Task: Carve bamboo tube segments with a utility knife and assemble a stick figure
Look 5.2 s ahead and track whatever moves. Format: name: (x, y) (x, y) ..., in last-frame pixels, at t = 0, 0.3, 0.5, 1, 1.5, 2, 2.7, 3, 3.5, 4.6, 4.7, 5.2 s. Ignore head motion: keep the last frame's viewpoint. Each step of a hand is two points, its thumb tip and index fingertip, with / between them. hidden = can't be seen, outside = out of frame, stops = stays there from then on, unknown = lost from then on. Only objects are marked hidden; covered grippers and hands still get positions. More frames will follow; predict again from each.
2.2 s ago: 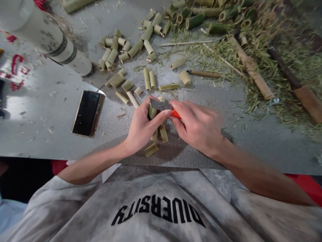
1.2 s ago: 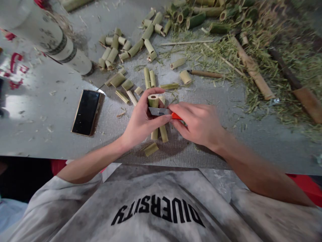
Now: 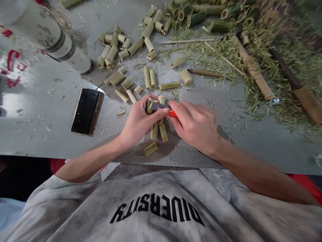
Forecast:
orange utility knife: (172, 113) (172, 112) (174, 109) (178, 107) (174, 112) (174, 112) (174, 112) (175, 112) (176, 112) (182, 109) stops
short green bamboo tube segment: (151, 106) (150, 106) (150, 106) (154, 102) (153, 101) (155, 100) (157, 99) (157, 100) (155, 100) (151, 104) (151, 102) (147, 96)
left hand: (172, 112)/(158, 109) (171, 108)/(155, 112) (171, 106)/(154, 112) (167, 108)/(163, 96) (168, 112)/(163, 91) (167, 113)/(165, 86) (167, 113)/(168, 93) (170, 112)/(166, 97) (168, 110)/(162, 101) (167, 106)/(154, 100) (167, 106)/(156, 100) (155, 95)/(150, 101)

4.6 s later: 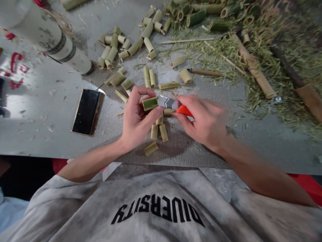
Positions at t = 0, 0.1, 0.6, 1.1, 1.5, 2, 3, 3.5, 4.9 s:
orange utility knife: (182, 109) (182, 108) (182, 108) (183, 107) (182, 108) (177, 113) stops
short green bamboo tube segment: (150, 104) (150, 102) (146, 96) (149, 100) (153, 105) (155, 107) (154, 104) stops
left hand: (166, 105)/(154, 100) (166, 106)/(156, 100) (154, 94)/(149, 101) (159, 106)/(155, 97) (159, 111)/(158, 100) (164, 118)/(161, 106) (172, 120)/(163, 99) (174, 120)/(159, 104) (179, 116)/(157, 106)
right hand: (174, 111)/(172, 102) (175, 111)/(172, 103) (174, 110)/(173, 105) (175, 110)/(174, 104) (173, 111)/(173, 105) (171, 116)/(169, 110) (176, 115)/(170, 112) (174, 114)/(168, 109) (169, 115)/(168, 106)

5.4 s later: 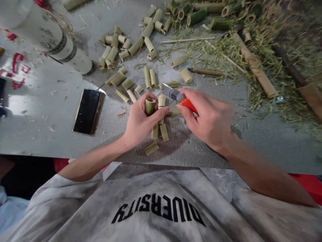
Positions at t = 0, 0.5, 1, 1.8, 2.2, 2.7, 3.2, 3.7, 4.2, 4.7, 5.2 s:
orange utility knife: (185, 102) (175, 115) (174, 116) (174, 114) (197, 92) (192, 95) (189, 98) (189, 98) (188, 100) (187, 100) (185, 102)
short green bamboo tube segment: (150, 106) (150, 102) (152, 103) (147, 106) (142, 104) (145, 102) (144, 99) (146, 102) (147, 100) (157, 99) (159, 100)
left hand: (169, 108)/(156, 111) (176, 119)/(159, 98) (177, 120)/(158, 107) (174, 112)/(155, 108) (165, 103)/(146, 111) (150, 86)/(149, 103) (156, 92)/(150, 99) (149, 87)/(152, 99) (141, 81)/(152, 96) (158, 98)/(152, 94) (162, 107)/(151, 92)
right hand: (180, 105)/(175, 93) (171, 116)/(167, 111) (169, 118)/(168, 112) (170, 113)/(168, 106) (187, 97)/(187, 84) (185, 98)/(182, 87) (182, 101)/(181, 90) (182, 102)/(180, 92) (182, 103)/(180, 93) (181, 104)/(179, 93) (181, 105)/(177, 97)

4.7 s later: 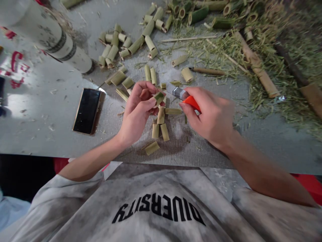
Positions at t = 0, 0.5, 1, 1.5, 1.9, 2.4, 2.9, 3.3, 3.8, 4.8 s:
orange utility knife: (189, 100) (187, 102) (183, 105) (180, 109) (183, 105) (185, 105) (182, 106) (181, 107) (181, 109) (187, 105)
short green bamboo tube segment: (158, 99) (160, 100) (158, 95) (159, 96) (161, 94) (161, 92) (164, 93) (163, 94) (165, 94) (165, 95)
left hand: (159, 98)/(153, 93) (163, 107)/(152, 91) (159, 101)/(150, 88) (160, 104)/(155, 93) (162, 102)/(154, 93) (162, 98)/(154, 92) (161, 94)/(156, 94) (161, 96)/(155, 94) (164, 99)/(157, 96) (164, 96)/(156, 95)
right hand: (183, 103)/(180, 93) (182, 104)/(178, 97) (177, 109)/(175, 102) (174, 112)/(172, 106) (178, 107)/(175, 100) (179, 108)/(175, 100) (176, 109)/(174, 101) (175, 110)/(174, 103) (174, 112)/(173, 105) (175, 111)/(177, 103)

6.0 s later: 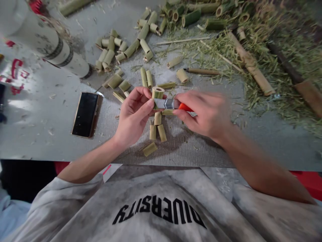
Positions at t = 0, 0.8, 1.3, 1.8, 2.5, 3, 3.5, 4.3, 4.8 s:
orange utility knife: (182, 106) (192, 97) (184, 103) (191, 101) (232, 65) (188, 100) (189, 99) (187, 103) (180, 113)
short green bamboo tube segment: (158, 97) (158, 98) (158, 97) (159, 101) (166, 108) (159, 104) (157, 103) (149, 96) (158, 106)
left hand: (159, 99)/(149, 99) (155, 98)/(150, 99) (157, 101)/(151, 102) (159, 99)/(152, 101) (163, 110)/(158, 108) (153, 95)/(159, 98) (162, 109)/(156, 98) (147, 91)/(158, 99) (150, 100)/(161, 117)
right hand: (171, 113)/(174, 106) (182, 102)/(180, 97) (174, 106)/(180, 99) (180, 105)/(180, 100) (221, 63)/(214, 68) (178, 104)/(179, 101) (178, 104)/(179, 101) (177, 109)/(176, 103) (169, 119)/(172, 113)

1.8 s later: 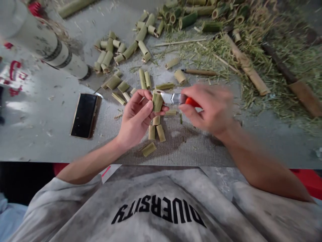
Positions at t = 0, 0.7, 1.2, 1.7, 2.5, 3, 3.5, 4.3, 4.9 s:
orange utility knife: (189, 101) (227, 66) (186, 100) (187, 99) (185, 103) (178, 112) (182, 109) (177, 116) (208, 87)
short green bamboo tube segment: (157, 101) (164, 108) (157, 104) (155, 103) (148, 97) (157, 106) (153, 106) (155, 107) (154, 109)
left hand: (157, 100)/(150, 101) (161, 109)/(156, 108) (151, 96)/(157, 98) (161, 109)/(155, 99) (145, 92)/(156, 99) (149, 100)/(160, 117) (143, 99)/(154, 119) (146, 92)/(156, 117) (147, 94)/(158, 125)
right hand: (178, 105)/(178, 100) (217, 64)/(211, 69) (176, 104)/(177, 101) (177, 104)/(177, 101) (175, 109)/(174, 104) (168, 119)/(171, 113) (169, 113)/(177, 104) (167, 122)/(172, 117) (176, 112)/(174, 100)

